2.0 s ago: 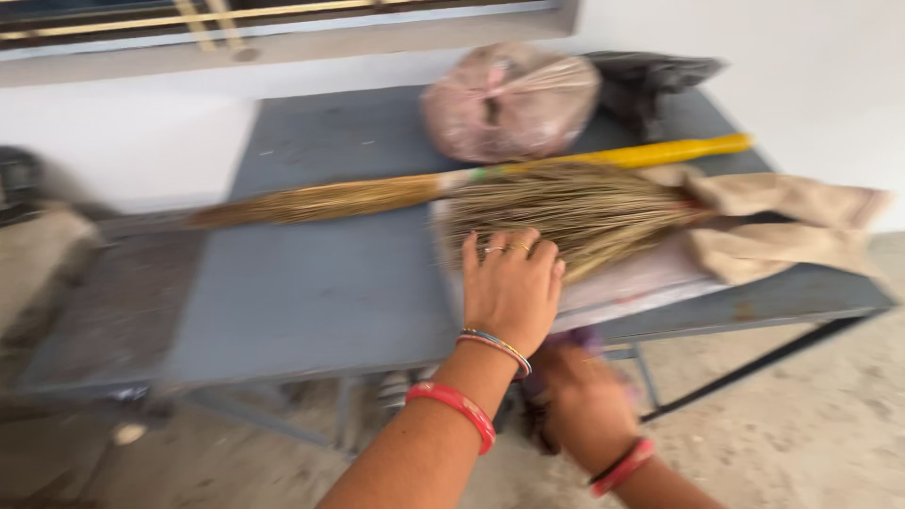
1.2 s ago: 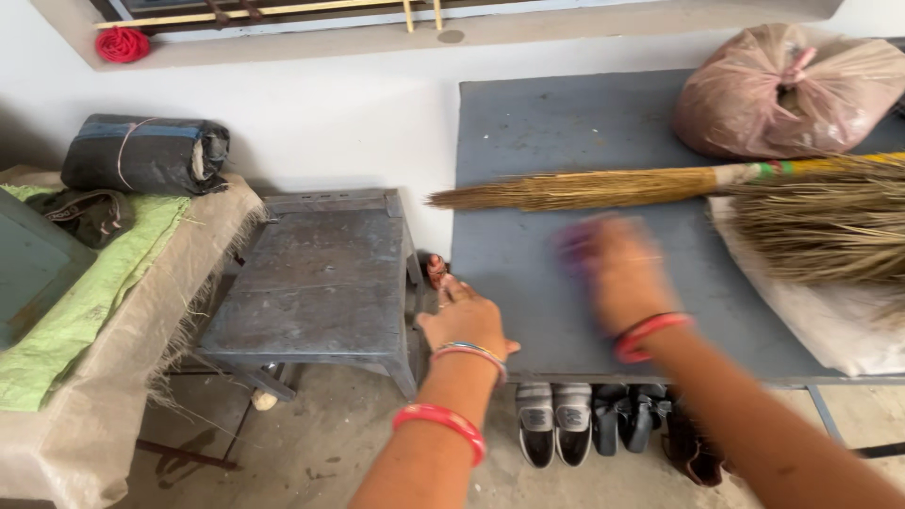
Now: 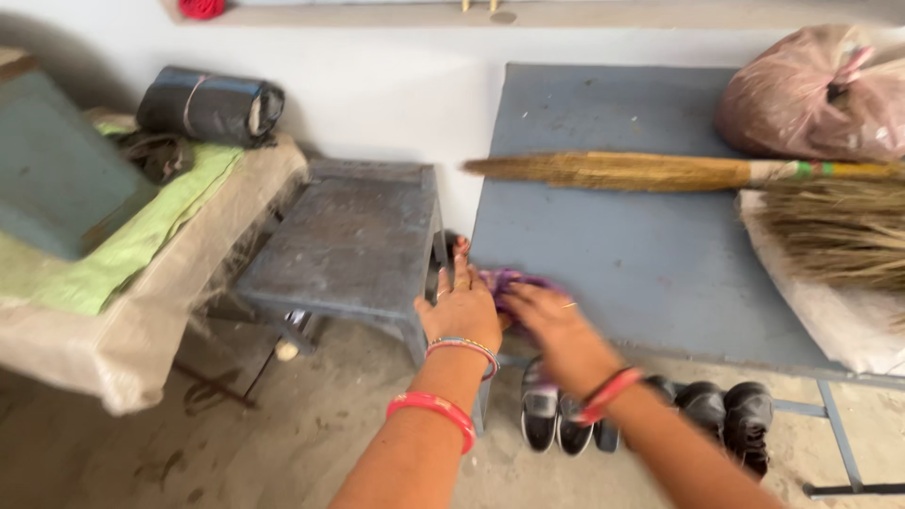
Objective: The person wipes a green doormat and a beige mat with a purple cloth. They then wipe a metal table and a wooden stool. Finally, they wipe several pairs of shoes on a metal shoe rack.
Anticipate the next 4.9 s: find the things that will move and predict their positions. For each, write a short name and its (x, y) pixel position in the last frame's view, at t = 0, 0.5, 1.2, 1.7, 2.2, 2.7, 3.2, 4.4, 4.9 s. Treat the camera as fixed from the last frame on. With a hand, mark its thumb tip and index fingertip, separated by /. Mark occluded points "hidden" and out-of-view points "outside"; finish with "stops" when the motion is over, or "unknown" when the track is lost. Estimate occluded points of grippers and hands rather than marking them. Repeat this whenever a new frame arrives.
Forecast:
purple patterned cloth: (509, 290) (618, 285) (362, 320) (308, 268) (387, 241) (314, 232) (388, 227) (448, 169) (391, 209)
left hand: (502, 313)/(467, 263) (468, 327)/(475, 275) (327, 274)/(331, 267) (290, 222)/(296, 220) (312, 253)/(314, 236) (317, 260)/(308, 230) (313, 274)/(314, 244) (315, 254)/(319, 244) (316, 250)/(319, 241)
right hand: (544, 356)/(510, 298) (616, 341)/(622, 286) (384, 276)/(377, 267) (326, 255)/(312, 220) (380, 232)/(392, 200) (333, 264)/(321, 234) (382, 228)/(399, 214) (437, 198)/(443, 170) (404, 233)/(401, 220)

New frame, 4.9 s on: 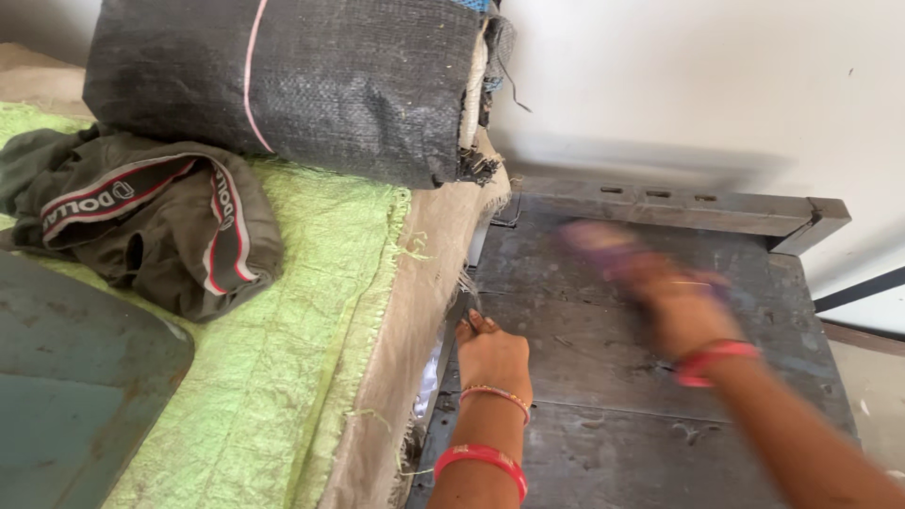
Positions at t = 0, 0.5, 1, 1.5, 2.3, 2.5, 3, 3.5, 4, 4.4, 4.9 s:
purple patterned cloth: (615, 257) (519, 314) (771, 341) (641, 358) (762, 433) (801, 475) (625, 472) (518, 477) (777, 508) (466, 444) outside
left hand: (506, 367)/(499, 337) (510, 367)/(492, 324) (525, 403)/(494, 318) (495, 456)/(460, 374) (491, 484)/(451, 407) outside/(439, 439) outside/(438, 428) (483, 472)/(426, 413) (484, 479)/(423, 414) (492, 484)/(419, 414) (482, 497)/(450, 410)
right hand: (655, 315)/(640, 282) (534, 349)/(519, 317) (736, 382)/(744, 345) (682, 449)/(660, 393) outside/(758, 456) outside/(772, 482) outside/(645, 500) outside/(527, 506) outside outside/(470, 497) outside

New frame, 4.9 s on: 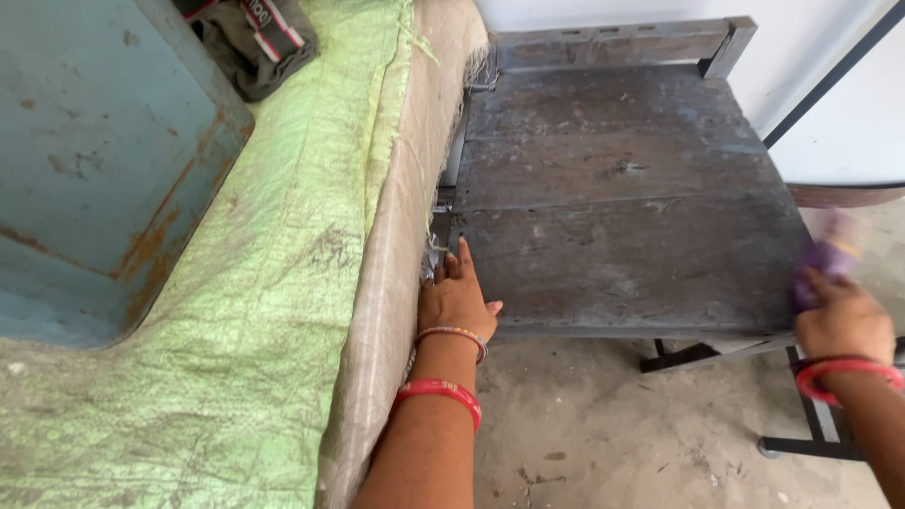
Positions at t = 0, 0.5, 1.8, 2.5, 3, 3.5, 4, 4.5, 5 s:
purple patterned cloth: (827, 262) (527, 225) (562, 311) (212, 337) (85, 453) outside hidden hidden hidden
left hand: (499, 303)/(461, 238) (482, 282)/(462, 232) (514, 291)/(500, 273) (36, 350)/(69, 314) outside outside unknown
right hand: (806, 303)/(807, 264) (572, 262)/(536, 231) (608, 331)/(584, 310) (374, 438)/(250, 409) outside outside unknown

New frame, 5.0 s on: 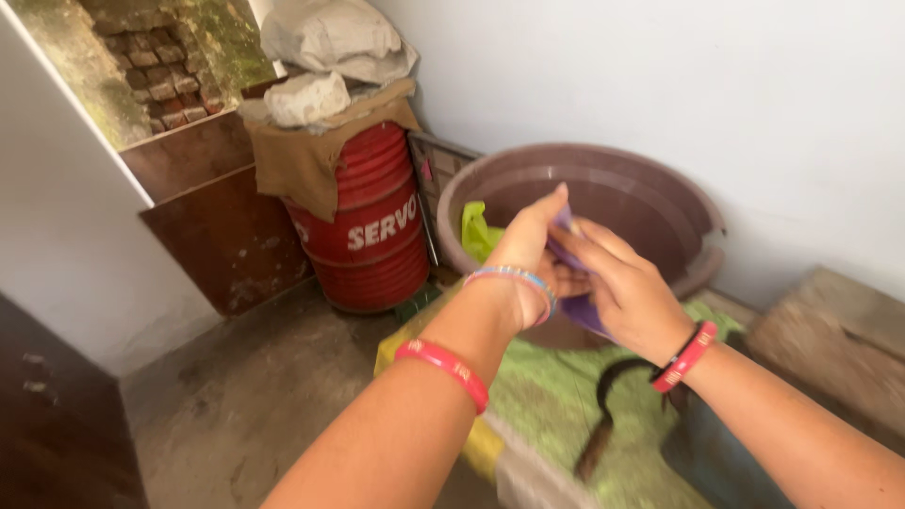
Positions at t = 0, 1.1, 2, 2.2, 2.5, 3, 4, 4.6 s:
purple patterned cloth: (577, 276) (653, 412) (468, 322) (433, 335) (441, 347) (562, 416) outside outside
left hand: (563, 190)/(590, 227) (451, 288)/(456, 299) (417, 363)/(410, 326) (415, 359)/(409, 323) (414, 348)/(416, 333) (554, 386)/(554, 386) outside outside
right hand: (601, 282)/(560, 233) (662, 403)/(674, 402) (474, 339)/(470, 318) (423, 356)/(410, 344) (452, 370)/(438, 365) (560, 380)/(558, 375) outside outside

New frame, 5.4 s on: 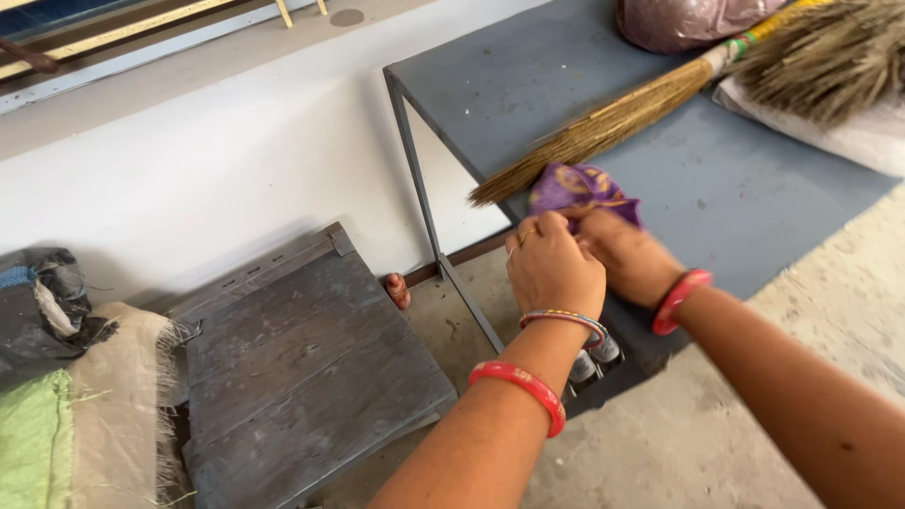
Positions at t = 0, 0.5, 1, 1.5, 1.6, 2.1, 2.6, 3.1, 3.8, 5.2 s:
purple patterned cloth: (583, 198) (695, 138) (777, 155) (693, 214) (762, 184) (657, 222) (608, 190) (664, 204) (615, 204) outside
left hand: (580, 242)/(562, 226) (568, 228)/(541, 175) (582, 254)/(540, 186) (583, 250)/(542, 188) (586, 251)/(545, 186) (583, 250)/(546, 189) (587, 246)/(534, 186) (573, 243)/(541, 212) (461, 205)/(464, 198) (887, 152)/(881, 151)
right hand: (587, 246)/(577, 220) (667, 181)/(677, 133) (768, 216)/(756, 166) (715, 277)/(687, 234) (756, 240)/(735, 210) (684, 286)/(653, 241) (617, 259)/(591, 229) (659, 266)/(635, 232) (663, 268)/(619, 238) outside

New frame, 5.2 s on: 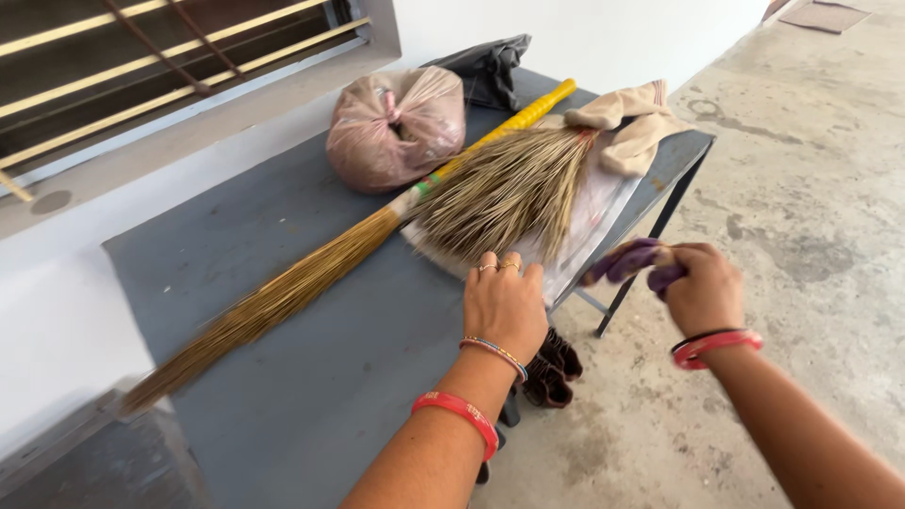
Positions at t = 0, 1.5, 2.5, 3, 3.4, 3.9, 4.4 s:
purple patterned cloth: (633, 263) (709, 175) (614, 281) (564, 313) (548, 320) (547, 308) (543, 309)
left hand: (530, 290)/(530, 286) (708, 200)/(703, 178) (614, 277)/(607, 275) (551, 305)/(547, 296) (531, 305)/(545, 305) (526, 341)/(512, 331) (556, 374)/(533, 358)
right hand: (665, 263)/(662, 255) (719, 169)/(722, 142) (618, 259)/(615, 256) (568, 315)/(558, 289) (547, 312)/(538, 294) (558, 308)/(550, 293) (558, 313)/(550, 304)

